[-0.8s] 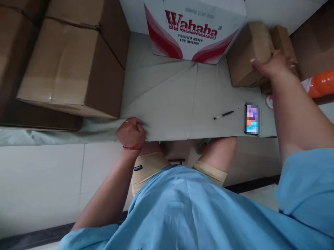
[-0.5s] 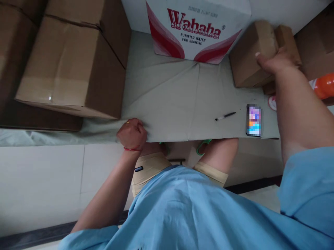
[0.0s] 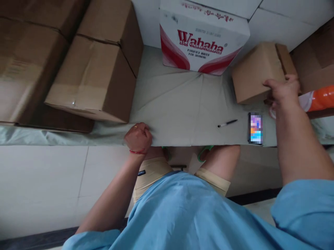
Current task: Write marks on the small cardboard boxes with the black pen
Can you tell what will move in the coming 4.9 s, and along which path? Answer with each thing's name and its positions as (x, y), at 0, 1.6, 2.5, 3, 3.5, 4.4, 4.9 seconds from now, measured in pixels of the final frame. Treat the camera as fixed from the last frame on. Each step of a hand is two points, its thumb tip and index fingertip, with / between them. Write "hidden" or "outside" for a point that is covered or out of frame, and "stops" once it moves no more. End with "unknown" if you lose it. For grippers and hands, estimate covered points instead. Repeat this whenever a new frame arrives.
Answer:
small taped cardboard box with torn corner: (258, 72) (197, 166) (187, 158) (225, 184) (206, 173) (200, 145) (210, 160)
left hand: (145, 130)/(148, 130) (163, 150)/(178, 151) (168, 195)/(152, 133) (208, 234)/outside (188, 197)/(182, 178) (169, 152)/(177, 148) (199, 199)/(181, 161)
right hand: (264, 81)/(282, 74) (223, 189)/(233, 173) unknown

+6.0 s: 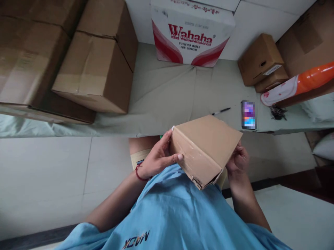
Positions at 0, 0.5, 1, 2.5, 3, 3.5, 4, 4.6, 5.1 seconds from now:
small taped cardboard box with torn corner: (205, 149) (185, 146) (186, 130) (193, 131) (195, 130) (193, 131) stops
black pen: (222, 111) (222, 111) (222, 111) (273, 103) (281, 122) (272, 118) (273, 115) (270, 119) (272, 117)
left hand: (183, 159)/(183, 130) (165, 156)/(156, 115) (191, 174)/(177, 134) (194, 156)/(196, 137) (193, 154)/(200, 139) (192, 153)/(201, 138) (190, 154)/(199, 138) stops
right hand: (235, 146)/(239, 144) (224, 136)/(224, 128) (199, 125)/(198, 121) (271, 101)/(260, 102) (238, 119)/(237, 119) (229, 124)/(232, 127) (230, 121)/(231, 126) (226, 127)/(229, 133) (226, 127)/(229, 133)

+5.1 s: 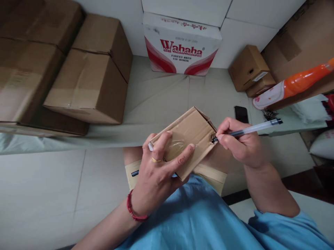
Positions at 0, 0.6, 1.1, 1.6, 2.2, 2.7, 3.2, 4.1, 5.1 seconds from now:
small taped cardboard box with torn corner: (185, 140) (186, 141) (180, 136) (169, 97) (190, 113) (191, 110) (192, 111) (183, 106) (194, 112)
black pen: (248, 130) (260, 126) (262, 120) (218, 112) (222, 111) stops
black smartphone: (241, 115) (241, 115) (241, 115) (241, 115) (248, 113) (250, 113) (248, 119) (290, 54) (246, 113)
left hand: (184, 163)/(191, 147) (184, 164)/(191, 147) (186, 159)/(182, 141) (190, 118)/(171, 98) (190, 138)/(201, 127) (189, 135)/(201, 125) (189, 135)/(200, 125) (189, 135)/(200, 123) (183, 138)/(175, 116)
right hand: (217, 135)/(221, 141) (225, 127)/(227, 133) (237, 110)/(235, 112) (220, 115)/(222, 110) (234, 123)/(247, 123) (233, 123)/(245, 123) (232, 127)/(239, 127) (206, 122)/(230, 101) (231, 121)/(246, 114)

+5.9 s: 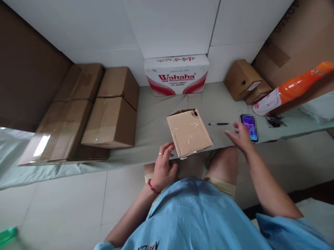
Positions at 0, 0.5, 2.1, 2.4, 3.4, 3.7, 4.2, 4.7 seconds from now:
small taped cardboard box with torn corner: (189, 133) (192, 130) (53, 59) (79, 82) stops
flat brown cardboard box with round hole: (242, 79) (242, 79) (242, 79) (242, 79) (240, 79) (220, 103) (187, 144) (188, 139)
right hand: (224, 131)/(232, 123) (205, 147)/(201, 139) (201, 139)/(198, 139) (201, 139)/(197, 139) (241, 80)/(253, 76) unknown

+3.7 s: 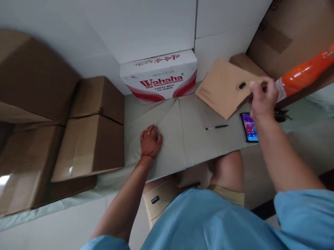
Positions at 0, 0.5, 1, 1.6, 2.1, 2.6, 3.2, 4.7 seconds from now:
flat brown cardboard box with round hole: (217, 104) (185, 156) (185, 150) (185, 149) (187, 149) (192, 148) (181, 156) (205, 160)
left hand: (159, 134)/(159, 128) (155, 148)/(156, 143) (160, 164)/(164, 158) (164, 166)/(166, 166) (165, 162)/(168, 155) (175, 162)/(168, 146) (168, 171)/(160, 154) (205, 209)/(209, 217)

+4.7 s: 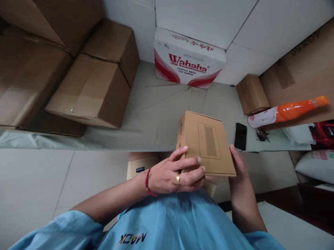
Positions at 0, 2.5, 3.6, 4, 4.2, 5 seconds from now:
flat brown cardboard box with round hole: (206, 144) (197, 139) (183, 136) (183, 135) (183, 135) (181, 134)
black pen: hidden (228, 127) (222, 131) (216, 127) (216, 126) (207, 128)
left hand: (199, 178)/(203, 183) (173, 155)/(181, 153) (187, 146)/(191, 136) (188, 143)/(192, 136) stops

